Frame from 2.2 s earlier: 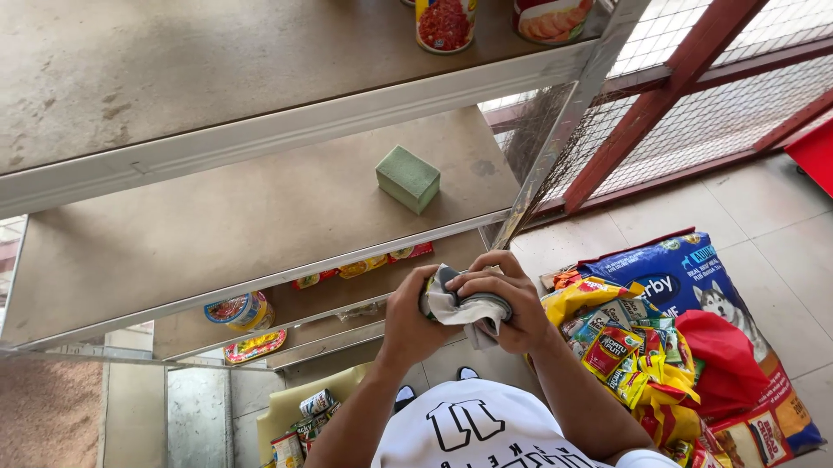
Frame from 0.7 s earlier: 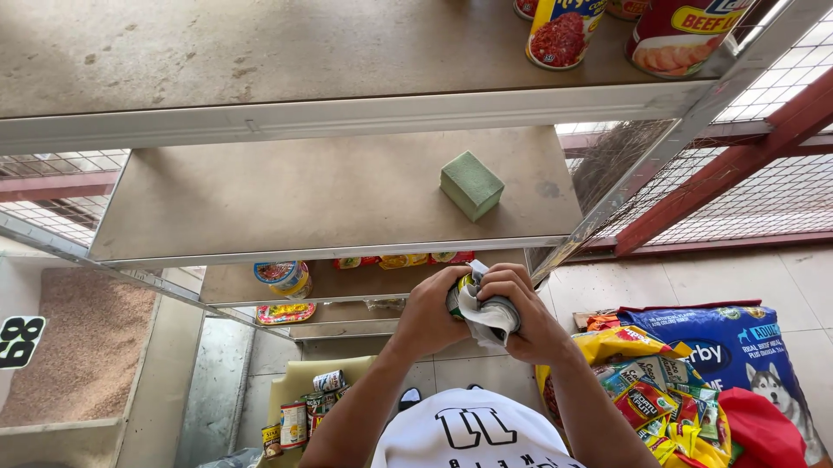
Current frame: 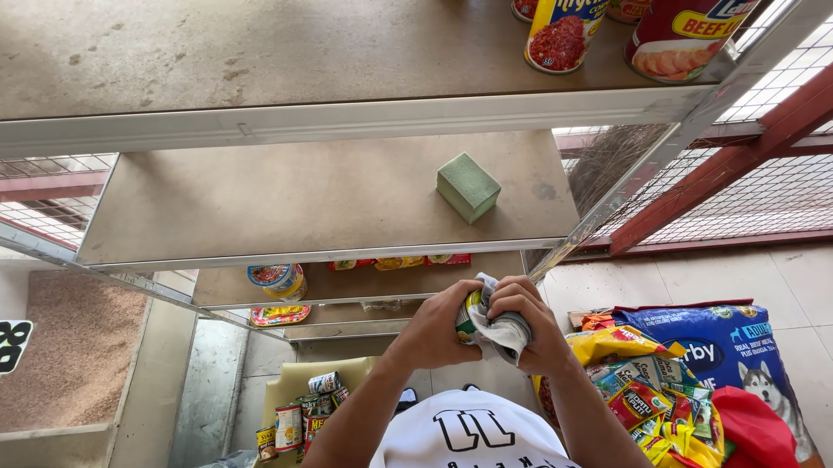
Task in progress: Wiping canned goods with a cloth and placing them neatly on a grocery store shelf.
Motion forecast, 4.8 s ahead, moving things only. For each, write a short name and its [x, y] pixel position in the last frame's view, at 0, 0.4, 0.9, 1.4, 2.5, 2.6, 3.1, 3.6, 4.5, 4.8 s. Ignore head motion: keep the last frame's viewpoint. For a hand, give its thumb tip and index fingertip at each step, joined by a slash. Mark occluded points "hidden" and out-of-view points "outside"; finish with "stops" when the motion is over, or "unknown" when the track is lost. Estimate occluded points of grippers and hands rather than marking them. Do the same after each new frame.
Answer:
grey and white cloth: [501, 328] [501, 331] [502, 330] [497, 331] [496, 324] [496, 323] [517, 325] [586, 343] [571, 356] [566, 329]
green and yellow Mega sardines can: [470, 317] [470, 318] [471, 318] [467, 319] [463, 323] [464, 321] [484, 320] [530, 319] [522, 321] [505, 312]
left hand: [482, 352]/[488, 290] [480, 351]/[490, 290] [483, 353]/[492, 292] [480, 354]/[492, 292] [491, 353]/[489, 313] [494, 353]/[486, 308] [511, 350]/[503, 301] [554, 352]/[547, 293] [541, 354]/[551, 297] [526, 340]/[512, 285]
right hand: [483, 333]/[487, 314] [476, 337]/[486, 315] [476, 333]/[487, 317] [471, 341]/[481, 313] [498, 342]/[483, 314] [499, 336]/[481, 307] [513, 339]/[498, 310] [578, 361]/[559, 321] [565, 371]/[556, 324] [564, 353]/[580, 309]

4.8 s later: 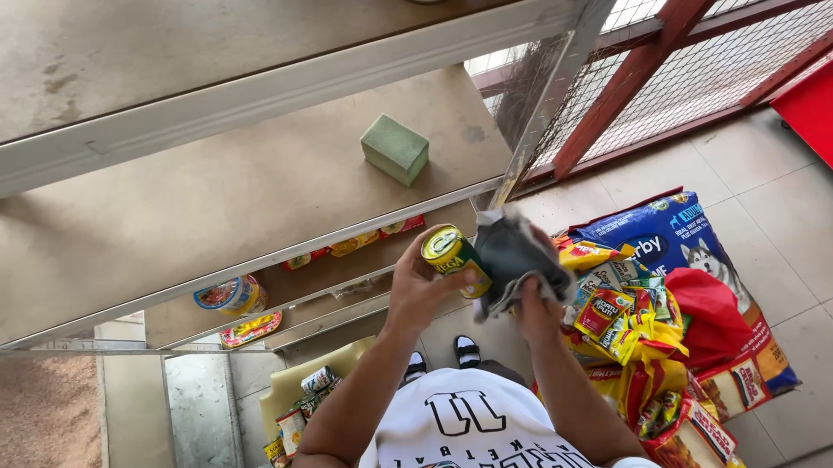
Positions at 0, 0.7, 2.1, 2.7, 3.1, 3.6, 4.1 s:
grey and white cloth: [515, 260] [424, 300] [428, 237] [420, 280] [426, 270] [439, 247] [491, 262]
green and yellow Mega sardines can: [456, 261] [392, 248] [377, 249] [385, 228] [399, 225] [416, 241] [399, 203]
left hand: [481, 282]/[457, 233] [381, 245]/[390, 248] [370, 253]/[349, 231] [354, 217]/[383, 208] [366, 213]/[390, 213] [388, 221]/[420, 224] [402, 195]/[395, 160]
right hand: [518, 284]/[524, 237] [436, 317]/[419, 273] [443, 256]/[415, 203] [450, 305]/[407, 275] [446, 286]/[412, 259] [450, 275]/[429, 232] [490, 248]/[485, 247]

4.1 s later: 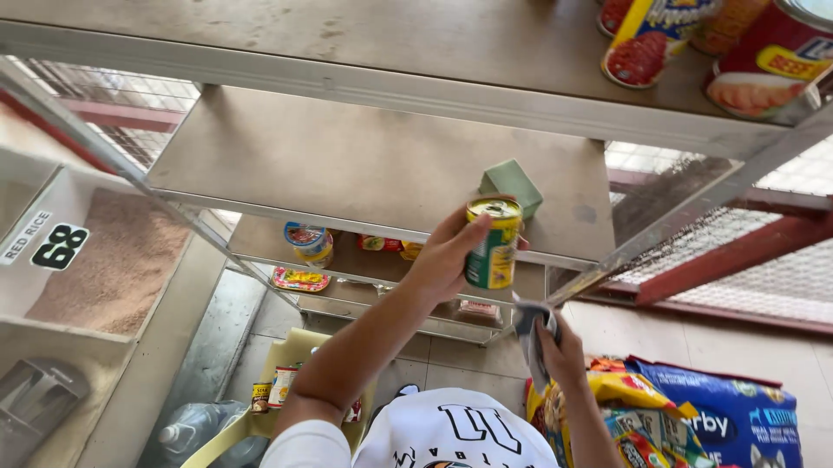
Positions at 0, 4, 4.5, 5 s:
green and yellow Mega sardines can: [492, 242] [537, 4] [532, 0] hidden
left hand: [500, 236]/[507, 205] [539, 32]/outside [534, 32]/outside [414, 30]/outside

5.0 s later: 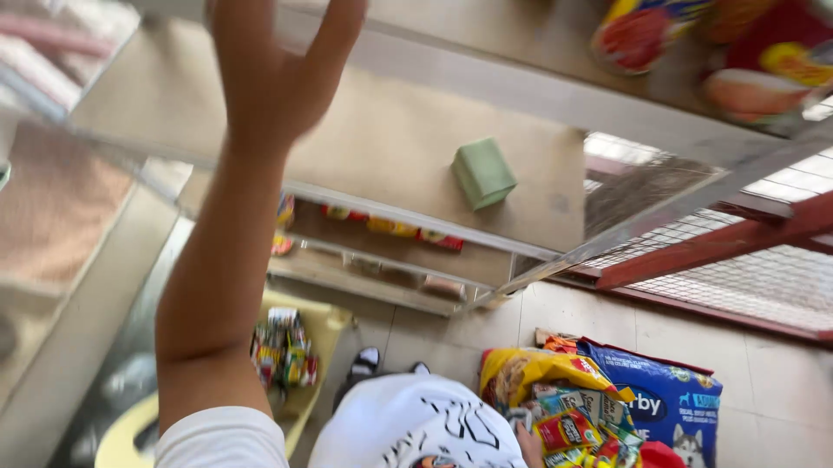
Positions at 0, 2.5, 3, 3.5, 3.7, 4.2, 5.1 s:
grey and white cloth: hidden hidden hidden [545, 440] [502, 375] [468, 349] [464, 346]
small yellow and brown Star can: hidden [368, 238] [366, 271] [485, 401] [478, 372] [451, 360] [439, 360]
left hand: [356, 39]/outside [362, 244]/[355, 230] [376, 284]/[356, 276] [478, 397]/[485, 393] [473, 374]/[470, 353] [439, 337]/[455, 319] [435, 324]/[459, 315]

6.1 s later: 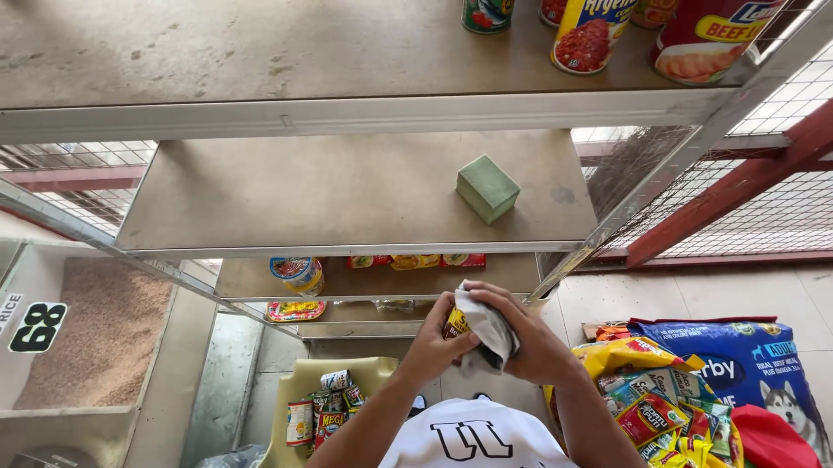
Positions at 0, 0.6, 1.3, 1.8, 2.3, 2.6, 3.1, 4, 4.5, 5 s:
grey and white cloth: [487, 330] [536, 294] [517, 320] [530, 303] [515, 331] [531, 344] [520, 335] [520, 326] [526, 339] [506, 336]
small yellow and brown Star can: [457, 330] [482, 317] [483, 309] [483, 309] [476, 330] [482, 331] [480, 321] [477, 316] [478, 323] [459, 323]
left hand: [477, 339]/[471, 306] [500, 343]/[488, 305] [508, 326]/[500, 296] [502, 317]/[496, 294] [495, 331]/[497, 305] [505, 342]/[509, 308] [507, 345]/[503, 306] [507, 341]/[491, 300] [507, 346]/[492, 307] [490, 349]/[474, 310]
right hand: [482, 371]/[473, 295] [511, 324]/[552, 265] [499, 332]/[504, 296] [505, 313]/[533, 276] [496, 349]/[495, 304] [516, 366]/[503, 314] [516, 355]/[497, 311] [512, 333]/[497, 303] [518, 339]/[503, 318] [513, 353]/[482, 315]

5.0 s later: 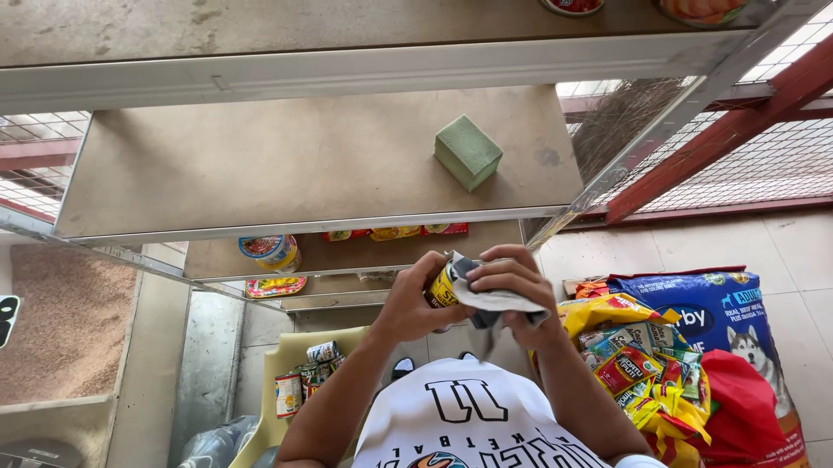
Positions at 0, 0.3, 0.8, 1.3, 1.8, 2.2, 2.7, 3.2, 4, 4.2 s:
grey and white cloth: [495, 302] [495, 302] [506, 297] [506, 297] [509, 294] [496, 295] [514, 301] [509, 286] [522, 306] [530, 292]
small yellow and brown Star can: [445, 290] [449, 291] [458, 296] [456, 290] [454, 297] [458, 291] [449, 290] [457, 290] [466, 284] [485, 295]
left hand: [478, 315]/[460, 276] [480, 315]/[464, 279] [489, 324]/[474, 288] [488, 316]/[472, 280] [480, 318]/[471, 282] [487, 316]/[475, 279] [469, 308]/[466, 276] [480, 308]/[471, 269] [496, 310]/[478, 270] [511, 321]/[490, 283]
right hand: [502, 319]/[469, 281] [511, 326]/[470, 285] [528, 313]/[480, 283] [544, 305]/[485, 290] [536, 299]/[481, 281] [525, 300]/[477, 287] [556, 265]/[503, 282] [538, 275]/[482, 274] [564, 286]/[503, 289] [564, 279]/[510, 288]

